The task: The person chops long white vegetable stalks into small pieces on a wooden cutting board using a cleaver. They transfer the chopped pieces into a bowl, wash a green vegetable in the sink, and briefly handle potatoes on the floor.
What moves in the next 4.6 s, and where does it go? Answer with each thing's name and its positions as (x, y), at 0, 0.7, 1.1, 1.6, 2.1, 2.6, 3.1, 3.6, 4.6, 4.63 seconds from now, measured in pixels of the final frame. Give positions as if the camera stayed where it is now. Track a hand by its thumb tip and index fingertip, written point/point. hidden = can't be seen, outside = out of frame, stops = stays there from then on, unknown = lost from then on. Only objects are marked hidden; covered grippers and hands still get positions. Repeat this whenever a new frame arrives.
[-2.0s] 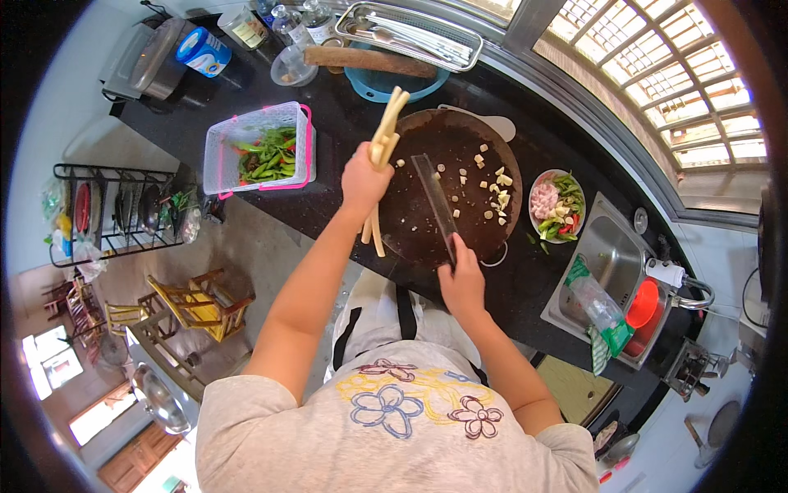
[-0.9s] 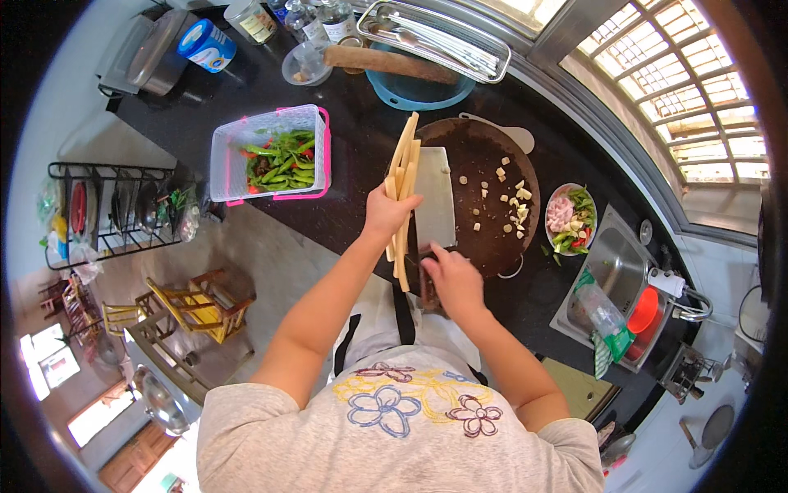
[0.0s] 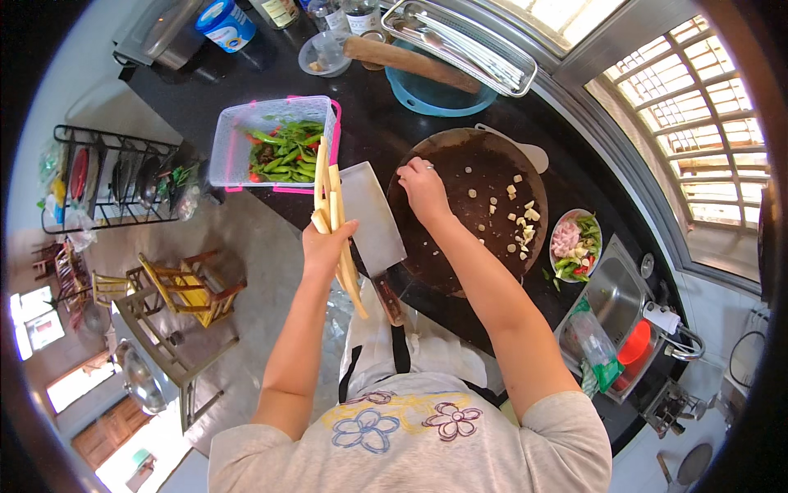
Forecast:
bunch of long white stalks: (332, 222) (408, 189) (410, 184) (441, 177) (453, 183) (449, 189) stops
handful of stalk trimmings: (483, 201) (483, 201) (491, 236) (487, 229) (485, 230) (467, 226) (463, 241) (476, 225) hidden hidden
left hand: (355, 223)/(344, 222) (428, 191)/(418, 180) (414, 187)/(406, 169) (459, 194)/(458, 152) (468, 195)/(477, 162) (464, 201)/(472, 211) (459, 218)/(470, 228) (482, 211)/(483, 219) (575, 305)/(578, 325) (576, 307)/(578, 324)
right hand: (402, 182)/(402, 174) (476, 249)/(475, 240) (482, 244)/(487, 234) (475, 237)/(480, 228) (475, 237)/(480, 227) (509, 204)/(515, 189) (489, 218)/(491, 212) (507, 250)/(515, 240) (573, 331)/(579, 329) (577, 336)/(582, 334)

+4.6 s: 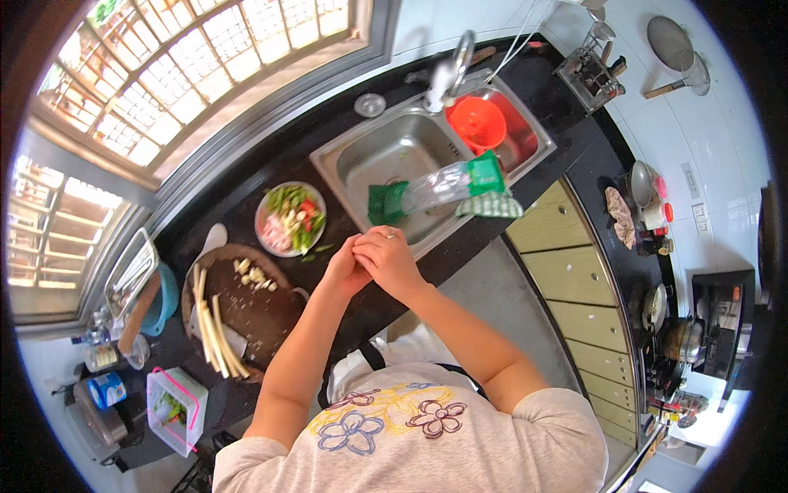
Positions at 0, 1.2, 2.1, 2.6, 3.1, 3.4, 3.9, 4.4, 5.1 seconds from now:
green and clear plastic bag: (437, 189) (426, 178) (384, 143) (422, 179) (418, 171) (417, 174) (407, 184) (422, 176) (417, 175)
left hand: (355, 232)/(375, 233) (424, 203)/(422, 202) (389, 148)/(385, 151) (431, 206)/(420, 189) (424, 181)/(418, 181) (417, 185)/(410, 184) (384, 175)/(380, 186) (406, 154)/(416, 165) (414, 168)/(408, 156)
right hand: (359, 257)/(359, 249) (457, 176)/(452, 156) (498, 170)/(495, 153) (440, 175)/(435, 166) (425, 173)/(428, 172) (419, 176)/(425, 176) (429, 180)/(428, 199) (426, 178)/(428, 179) (421, 171)/(418, 166)

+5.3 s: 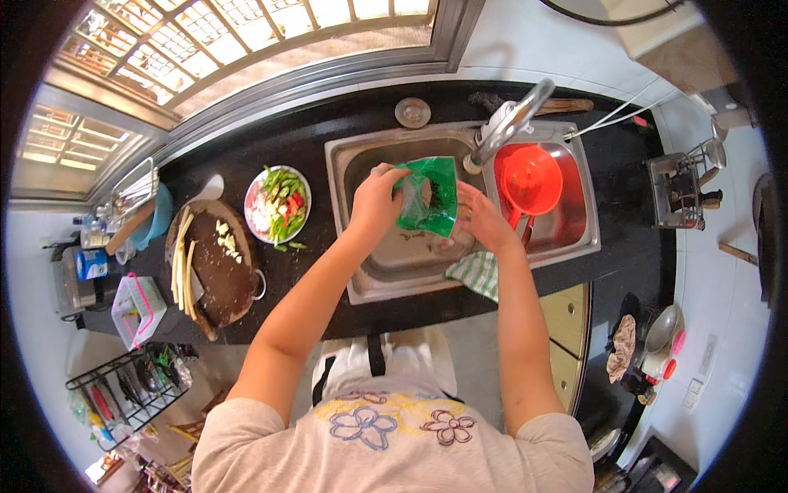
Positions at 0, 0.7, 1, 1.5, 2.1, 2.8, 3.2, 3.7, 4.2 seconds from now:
bunch of long white stalks: (182, 265) (182, 265) (182, 265) (182, 265) (182, 265) (182, 265) (183, 259) (199, 256) (184, 261)
green and clear plastic bag: (425, 196) (434, 208) (445, 219) (438, 203) (433, 204) (459, 236) (456, 248) stops
left hand: (401, 194)/(410, 174) (409, 206)/(416, 173) (433, 219)/(441, 190) (425, 220)/(429, 183) (412, 206)/(417, 176) (382, 251)/(373, 250) (210, 271)/(182, 259) (211, 269)/(196, 247) (190, 302)/(174, 293)
right hand: (460, 198)/(449, 189) (458, 224)/(457, 218) (489, 237)/(485, 219) (440, 230)/(459, 205) (435, 235)/(436, 230) (522, 239)/(529, 229) (293, 239)/(286, 226) (215, 221)/(202, 219) (254, 322)/(252, 317)

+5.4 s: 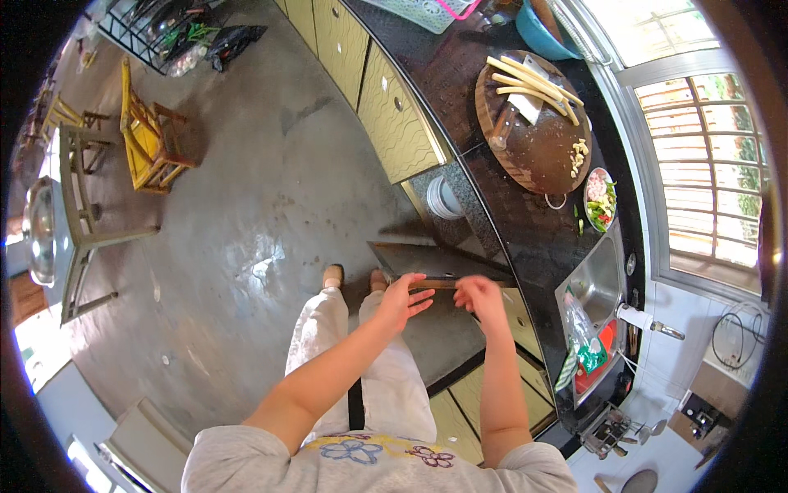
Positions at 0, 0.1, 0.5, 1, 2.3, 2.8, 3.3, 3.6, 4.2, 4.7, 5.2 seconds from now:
white floral bowl: (448, 197) (448, 197) (448, 197) (442, 206) (351, 197) (571, 285) (648, 335) (654, 332) (659, 333) (645, 325) (656, 331)
cabinet door: (437, 266) (420, 265) (414, 269) (414, 269) (435, 268) (498, 294) hidden hidden hidden hidden hidden
curved chrome faucet: (659, 327) (659, 327) (659, 327) (659, 327) (659, 327) (659, 327) (654, 309) (645, 306) (665, 328) stops
left hand: (409, 271)/(420, 274) (409, 281)/(418, 281) (400, 316)/(411, 323) (350, 241)/(355, 245) (318, 231)/(312, 214) (462, 247)/(463, 219) (595, 292)/(593, 284) (604, 295)/(601, 287) (608, 297)/(604, 286) (599, 287)/(590, 283) (608, 290)/(600, 289)
right hand: (459, 281)/(455, 283) (448, 239)/(445, 243) (450, 210)/(443, 215) (459, 215)/(455, 221) (424, 282)/(422, 286) (504, 280)/(504, 269) (613, 324)/(622, 320) (603, 321)/(616, 319) (613, 314)/(619, 307) (611, 298)/(608, 294) (615, 322)/(617, 317)

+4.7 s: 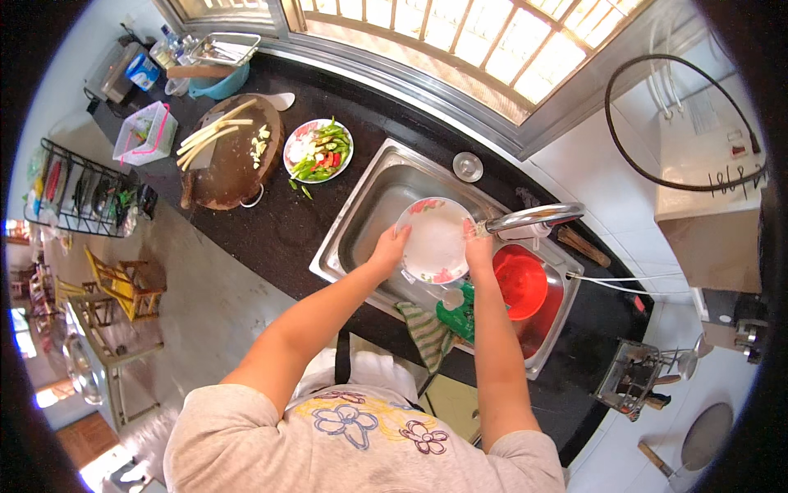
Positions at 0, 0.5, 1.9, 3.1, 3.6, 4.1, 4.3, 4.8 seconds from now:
white floral bowl: (436, 240) (448, 245) (441, 250) (439, 213) (451, 243) (422, 220) (405, 217) (270, 222)
left hand: (411, 225)/(412, 226) (433, 220)/(432, 224) (436, 255)/(433, 243) (419, 227)/(420, 224) (439, 264)/(448, 259) (403, 245)/(399, 228) (370, 240)/(372, 220) (259, 257)/(259, 237)
right hand: (464, 225)/(470, 221) (476, 253)/(486, 243) (472, 234)/(475, 237) (444, 230)/(454, 224) (506, 250)/(506, 246) (557, 249)/(546, 244) (549, 244)/(542, 243) (332, 206)/(340, 197)

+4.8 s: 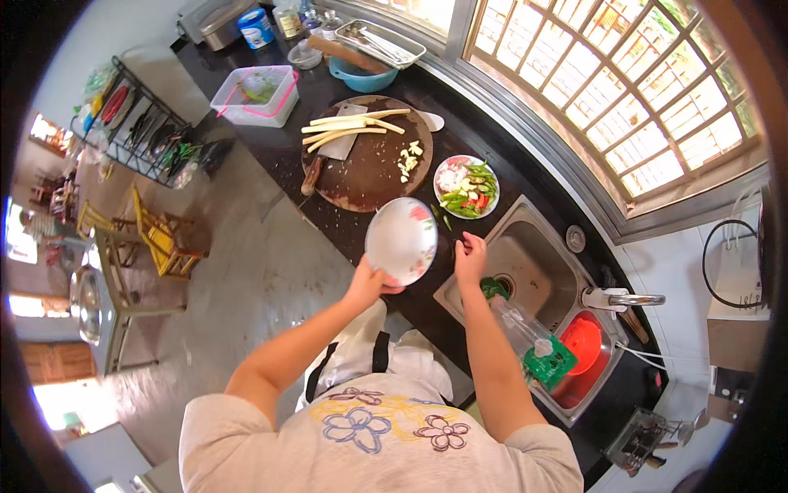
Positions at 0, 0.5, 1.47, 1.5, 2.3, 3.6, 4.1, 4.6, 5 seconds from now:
bunch of long white stalks: (350, 127) (350, 127) (350, 127) (350, 127) (350, 127) (366, 141) (363, 98) (347, 131) (349, 131)
cleaver with wooden handle: (335, 145) (335, 145) (335, 145) (335, 145) (350, 150) (368, 164) (374, 175) (374, 161) (374, 161)
white floral bowl: (401, 240) (348, 232) (297, 185) (290, 185) (280, 160) (275, 133) stops
left hand: (385, 273)/(387, 253) (332, 269)/(341, 257) (288, 220)/(303, 223) (280, 217)/(295, 222) (276, 183)/(286, 189) (361, 160)/(368, 136) (357, 123)/(357, 107) (351, 154)/(353, 139) (353, 155)/(355, 138)
right hand: (460, 241)/(467, 235) (435, 220)/(444, 218) (430, 168)/(432, 164) (410, 168)/(411, 165) (337, 201)/(356, 170) (362, 211)/(377, 185) (376, 223)/(394, 197) (324, 132)/(333, 127) (323, 134)/(339, 123)

